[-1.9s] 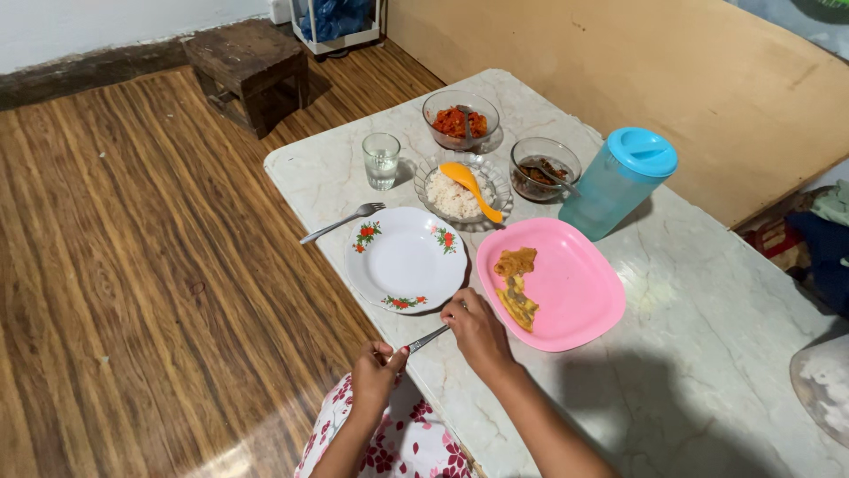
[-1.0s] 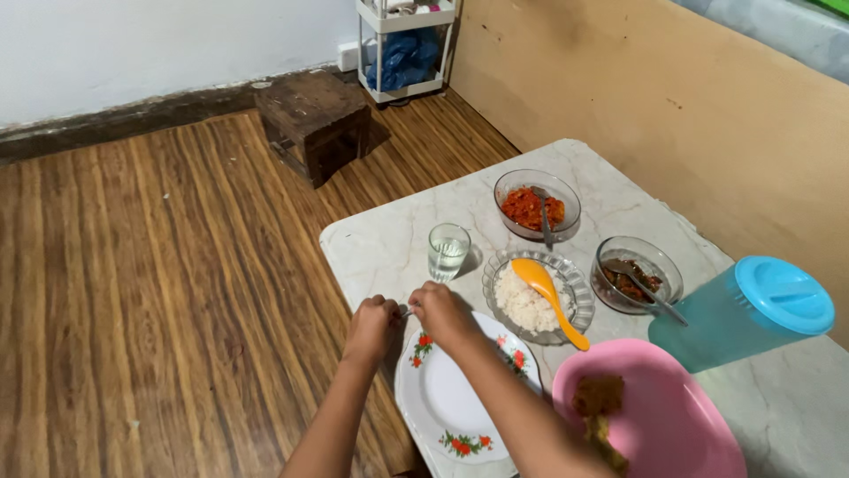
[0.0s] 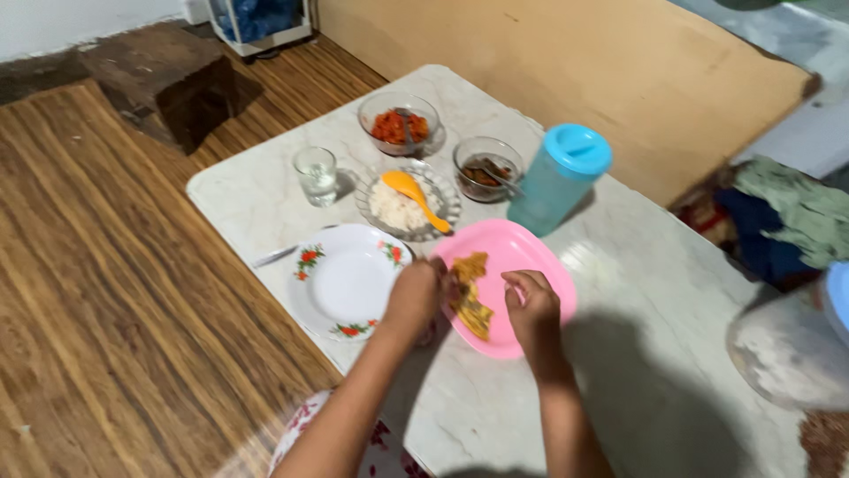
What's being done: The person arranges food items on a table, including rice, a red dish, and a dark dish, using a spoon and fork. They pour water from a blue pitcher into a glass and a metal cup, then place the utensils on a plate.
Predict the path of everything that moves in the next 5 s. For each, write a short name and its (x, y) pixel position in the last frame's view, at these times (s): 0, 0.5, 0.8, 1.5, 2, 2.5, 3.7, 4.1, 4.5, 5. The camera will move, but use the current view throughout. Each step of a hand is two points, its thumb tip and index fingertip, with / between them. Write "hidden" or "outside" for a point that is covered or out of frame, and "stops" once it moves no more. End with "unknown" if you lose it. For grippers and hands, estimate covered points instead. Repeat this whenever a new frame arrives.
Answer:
drinking glass: (317, 175) (317, 175) (317, 175) (317, 175) (317, 175) (317, 175) (304, 177) (299, 181) stops
blue pitcher: (558, 179) (558, 179) (558, 179) (558, 179) (558, 179) (558, 179) (558, 179) (558, 179) (559, 170) (623, 231)
left hand: (449, 277)/(441, 275) (462, 327)/(463, 333) (460, 331)/(463, 338) (349, 223)/(357, 240) (356, 208)/(357, 214) (315, 191)/(292, 182) (305, 189)/(282, 163) (427, 175)/(364, 130) (540, 122)/(524, 115) (566, 305)/(555, 252)
right hand: (512, 287)/(510, 273) (538, 320)/(548, 310) (536, 323)/(545, 314) (499, 236)/(498, 222) (453, 210)/(455, 198) (452, 184)/(452, 169) (298, 196)/(323, 156) (516, 171)/(568, 160) (532, 176)/(611, 151) (600, 245)/(700, 213)

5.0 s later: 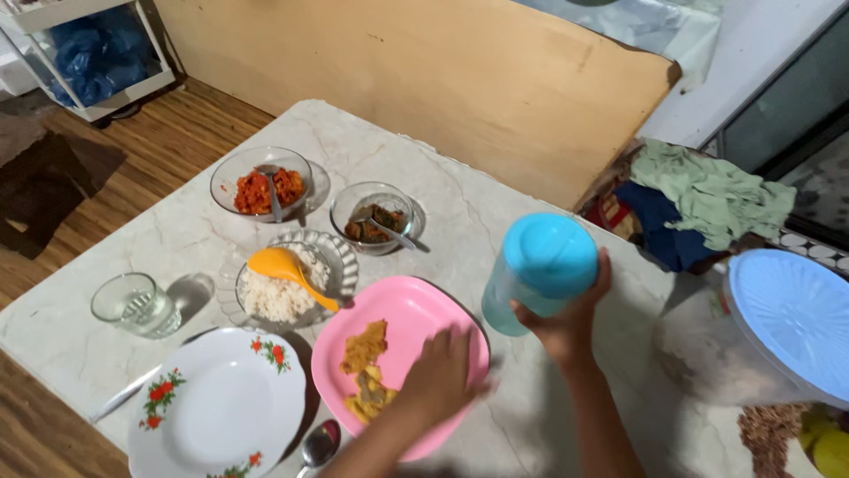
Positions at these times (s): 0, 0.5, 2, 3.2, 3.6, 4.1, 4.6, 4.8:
pink plate with omelette: (398, 365) (407, 364) (395, 332) stops
blue pitcher: (537, 272) (564, 385) hidden (540, 342) stops
glass dish of rice: (287, 280) (287, 280) (361, 236) (375, 223) stops
glass bowl of dark vegetables: (373, 218) (373, 218) (437, 144) (299, 283) stops
glass bowl of red food: (263, 185) (263, 185) (263, 185) (263, 185) (263, 185) (263, 181) (245, 198) (240, 214)
left hand: (489, 384)/(466, 319) (449, 456)/(453, 426) (311, 248)/(308, 233) (251, 285)/(257, 284) (196, 289)/(198, 282) (189, 286)/(195, 276) (89, 315)/(75, 300) (165, 311)/(86, 285)
right hand: (512, 304)/(605, 254) (535, 433)/(657, 405) (443, 167)/(452, 144) (319, 296)/(322, 283) (379, 231)/(376, 234) (314, 184)/(310, 188) (301, 194)/(293, 180) (295, 201)/(280, 188)

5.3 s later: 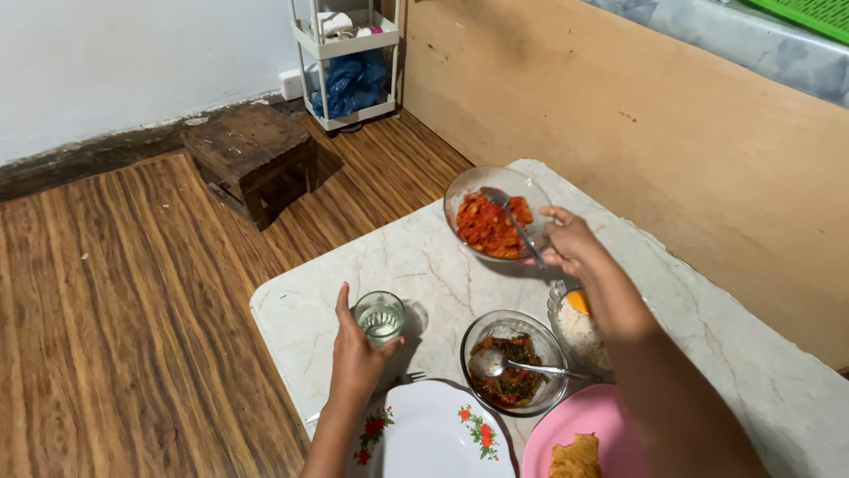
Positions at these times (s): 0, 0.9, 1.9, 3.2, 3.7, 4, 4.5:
metal fork: (385, 388) (385, 388) (385, 388) (385, 388) (385, 388) (371, 410) (362, 424)
drinking glass: (379, 320) (369, 319) (369, 319) (369, 319) (387, 304) (386, 313) (386, 313)
glass dish of rice: (590, 327) (590, 327) (590, 327) (594, 323) (609, 317) (613, 328) (613, 328)
glass bowl of dark vegetables: (513, 362) (466, 282) (471, 260) stops
glass bowl of red food: (497, 214) (656, 255) (505, 355) stops
left hand: (402, 338)/(338, 280) (433, 292)/(442, 314) (456, 317)/(453, 333) (379, 355)/(332, 312) (408, 326)/(367, 284) (347, 406)/(336, 396) (347, 418)/(342, 398)
right hand: (545, 229)/(539, 213) (710, 300)/(711, 273) (555, 386)/(551, 351) (633, 360)/(629, 362) (649, 356)/(639, 359) (644, 433)/(636, 427) outside

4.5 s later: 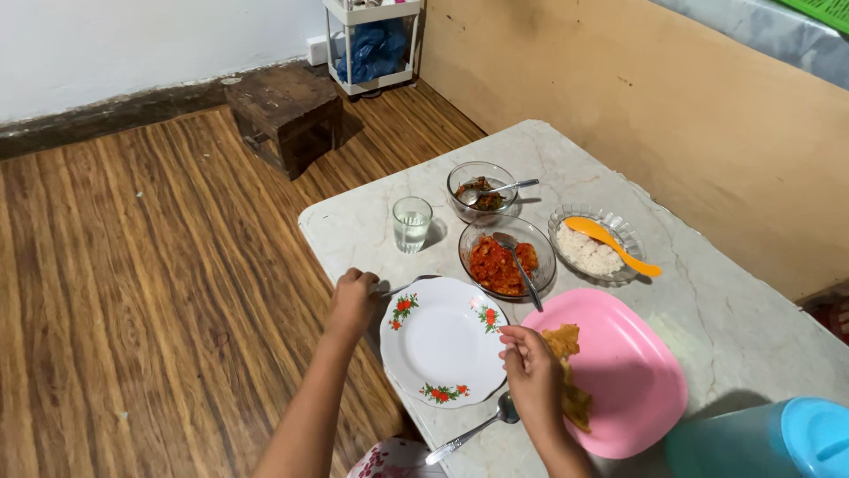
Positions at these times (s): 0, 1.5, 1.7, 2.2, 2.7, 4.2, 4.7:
metal table spoon: (475, 430) (474, 434) (471, 436) (473, 441) (465, 443) (432, 372) (443, 353)
metal fork: (393, 291) (420, 338) (421, 340) (421, 340) (421, 340) (426, 339) (433, 362)
left hand: (379, 296)/(375, 282) (403, 343)/(399, 329) (423, 359)/(426, 334) (464, 446)/(459, 439) (449, 434)/(448, 435) (409, 344)/(413, 344) (420, 360)/(423, 357)
right hand: (512, 351)/(506, 333) (504, 429)/(491, 409) (480, 447)/(472, 427) (483, 442)/(473, 435) (476, 439)/(467, 423) (442, 366)/(441, 371) (433, 357)/(433, 368)

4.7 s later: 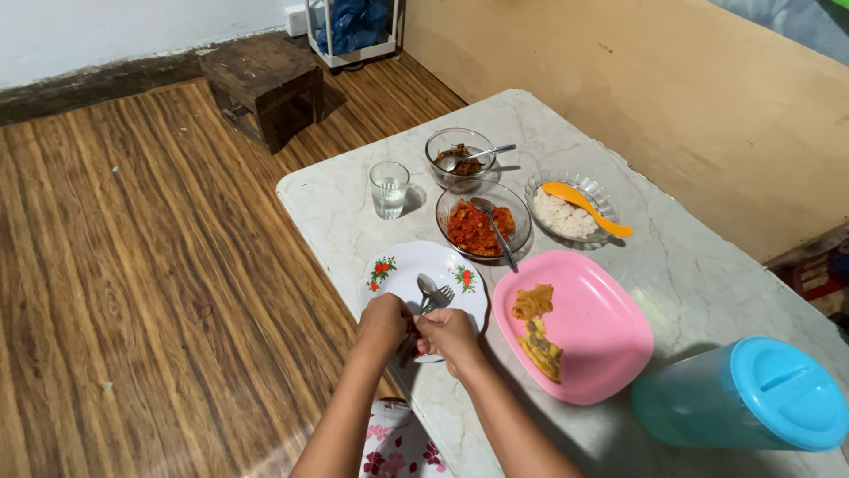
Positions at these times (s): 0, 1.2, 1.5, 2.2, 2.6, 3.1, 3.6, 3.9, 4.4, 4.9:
metal table spoon: (424, 305) (411, 307) (411, 307) (411, 307) (411, 307) (419, 294) (437, 282) (442, 282) (431, 287) (397, 287)
metal fork: (417, 319) (401, 309) (401, 309) (401, 309) (401, 309) (413, 296) (430, 309) (411, 302) (398, 273) (389, 289)
white floral plate: (423, 299) (423, 299) (424, 309) (405, 286) (416, 289) stops
left hand: (405, 320)/(407, 317) (363, 259)/(362, 249) (374, 271)/(375, 264) (343, 279)/(341, 280) (356, 292)/(358, 296) (414, 310)/(402, 313) (434, 320)/(427, 319) (404, 311)/(401, 311) (380, 279)/(380, 273) (368, 303)/(367, 289)
right hand: (418, 318)/(417, 329) (499, 314)/(503, 316) (481, 325)/(489, 314) (464, 274)/(465, 266) (474, 275)/(474, 266) (432, 306)/(435, 311) (446, 293)/(446, 296) (450, 293)/(447, 298) (434, 299)/(430, 301) (394, 302)/(392, 303)

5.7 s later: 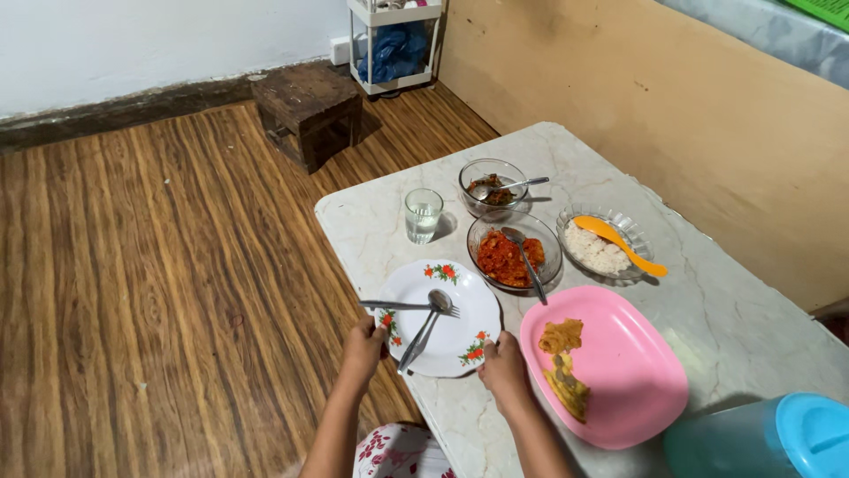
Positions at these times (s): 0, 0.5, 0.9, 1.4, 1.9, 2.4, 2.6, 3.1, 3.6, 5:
pink plate with omelette: (604, 365) (604, 365) (604, 365) (604, 365) (604, 365) (604, 365) (604, 365) (591, 364) (590, 364) (630, 357)
drinking glass: (422, 215) (422, 215) (424, 212) (444, 207) (539, 404) (530, 416) (531, 413) (516, 415) (516, 415) hidden
blue pitcher: (767, 439) (767, 439) (767, 439) (767, 439) (767, 439) (767, 439) (767, 439) (767, 439) (767, 439) (766, 291)
left hand: (383, 325)/(387, 334) (371, 237)/(367, 239) (390, 198)/(411, 199) (405, 204)/(418, 189) (497, 404)/(507, 371) (484, 405)/(508, 379) (478, 403)/(501, 381) (547, 326)/(535, 334) (544, 320)/(543, 336) (804, 326)/(764, 248)
right hand: (485, 340)/(484, 345) (452, 258)/(476, 228) (414, 230)/(438, 204) (441, 242)/(458, 203) (522, 434)/(540, 376) (512, 442)/(538, 392) (514, 442)/(547, 385) (614, 467)/(638, 450) (612, 439)/(643, 424) (748, 318)/outside

